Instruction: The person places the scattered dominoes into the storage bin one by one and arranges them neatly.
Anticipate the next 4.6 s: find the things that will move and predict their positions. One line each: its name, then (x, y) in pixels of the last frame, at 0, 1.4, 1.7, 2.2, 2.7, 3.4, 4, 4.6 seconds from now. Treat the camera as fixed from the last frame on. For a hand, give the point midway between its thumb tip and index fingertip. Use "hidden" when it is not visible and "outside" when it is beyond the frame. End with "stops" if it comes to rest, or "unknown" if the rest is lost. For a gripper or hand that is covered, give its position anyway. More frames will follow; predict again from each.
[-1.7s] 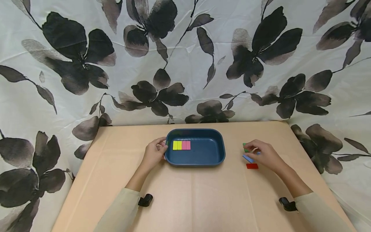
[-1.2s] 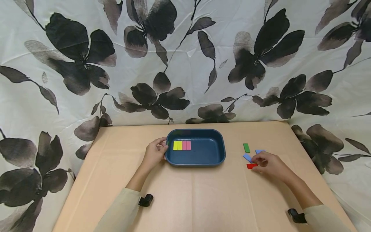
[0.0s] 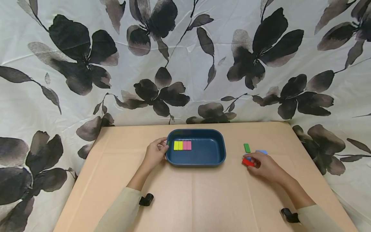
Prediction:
red domino: (249, 163) (230, 145) (223, 141) (208, 139) (201, 138) (197, 139) stops
right hand: (246, 164) (229, 147) (222, 143) (207, 141) (200, 140) (195, 142) stops

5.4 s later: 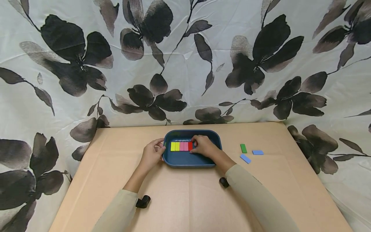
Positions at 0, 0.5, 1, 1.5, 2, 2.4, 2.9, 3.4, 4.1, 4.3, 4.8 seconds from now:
blue domino: (246, 159) (246, 159) (246, 159) (246, 159) (246, 159) (246, 159) (241, 173) (239, 174) (232, 169) (230, 164) (227, 150)
right hand: (189, 148) (191, 146) (209, 143) (232, 153) (245, 165) (246, 168) (243, 167) (242, 168) (239, 163) (237, 159) (229, 145)

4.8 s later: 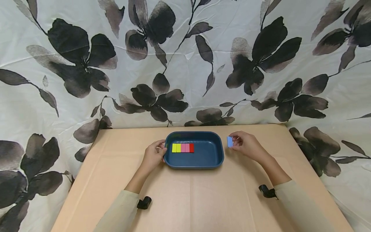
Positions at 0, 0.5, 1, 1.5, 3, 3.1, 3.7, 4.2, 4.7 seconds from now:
blue domino: (230, 142) (216, 138) (203, 144) (198, 147) (196, 150) (196, 150) (195, 153) stops
right hand: (230, 144) (215, 139) (203, 145) (196, 148) (195, 151) (194, 152) (193, 155) stops

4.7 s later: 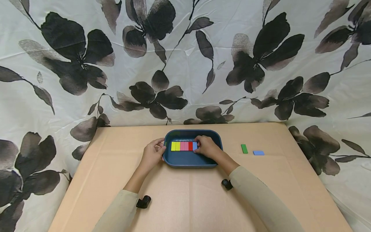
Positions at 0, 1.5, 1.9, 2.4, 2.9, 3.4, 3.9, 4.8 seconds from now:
blue domino: (259, 153) (259, 153) (259, 153) (258, 144) (257, 146) (257, 150) (246, 139) (217, 134)
right hand: (193, 148) (242, 140) (254, 145) (253, 145) (252, 148) (253, 151) (242, 141) (212, 135)

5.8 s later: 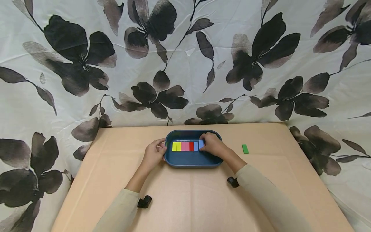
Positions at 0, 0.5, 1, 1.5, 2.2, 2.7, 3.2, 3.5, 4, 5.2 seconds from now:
right hand: (199, 146) (199, 146) (199, 146) (198, 146) (198, 147) (198, 147) (209, 134) (224, 133) (241, 142) (245, 145)

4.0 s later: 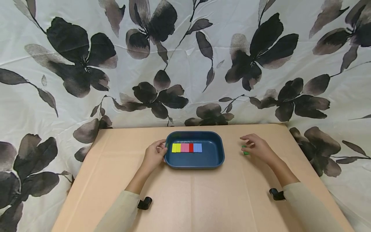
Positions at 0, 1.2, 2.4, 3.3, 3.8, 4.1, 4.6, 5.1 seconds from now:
green domino: (245, 150) (245, 147) (235, 143) (212, 140) (204, 143) stops
right hand: (241, 145) (245, 148) (236, 144) (211, 142) (203, 145) stops

